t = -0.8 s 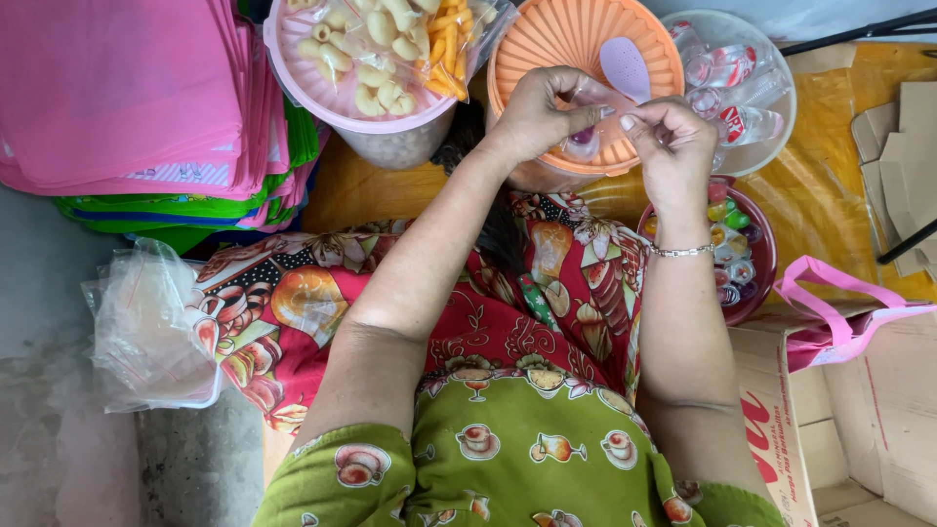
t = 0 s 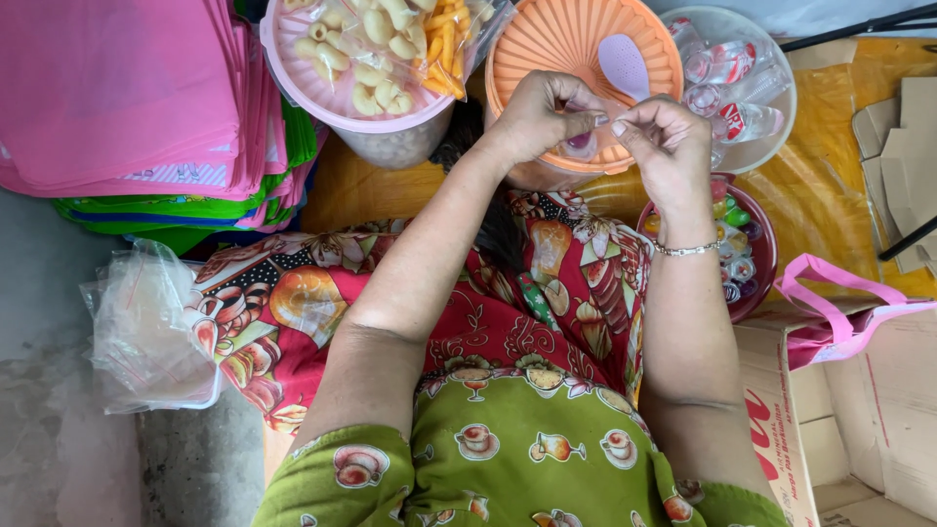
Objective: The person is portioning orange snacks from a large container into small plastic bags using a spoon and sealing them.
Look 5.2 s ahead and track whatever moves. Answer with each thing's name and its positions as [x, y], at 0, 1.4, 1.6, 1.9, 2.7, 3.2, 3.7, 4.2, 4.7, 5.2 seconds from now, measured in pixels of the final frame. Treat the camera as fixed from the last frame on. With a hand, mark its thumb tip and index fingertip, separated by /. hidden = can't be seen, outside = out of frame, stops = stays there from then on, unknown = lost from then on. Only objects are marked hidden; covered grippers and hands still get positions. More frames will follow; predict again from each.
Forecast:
small clear plastic bag with jelly cups: [583, 132] [583, 134] [584, 134] [584, 134] [582, 139] [584, 140] [586, 140] [585, 139] [596, 126] [563, 98]
left hand: [607, 120]/[605, 115] [608, 120]/[607, 121] [607, 121]/[608, 118] [597, 122]/[600, 123] [599, 125]/[592, 124] [598, 123]/[592, 130] [604, 118]/[581, 132] [605, 118]/[586, 129] [584, 86]/[601, 77] [584, 114]/[561, 110]
right hand: [614, 124]/[623, 123] [615, 124]/[622, 121] [613, 126]/[617, 125] [613, 126]/[617, 121] [602, 127]/[608, 131] [599, 132]/[616, 142] [619, 145]/[616, 142] [617, 149]/[620, 142] [643, 118]/[647, 131] [620, 112]/[592, 108]

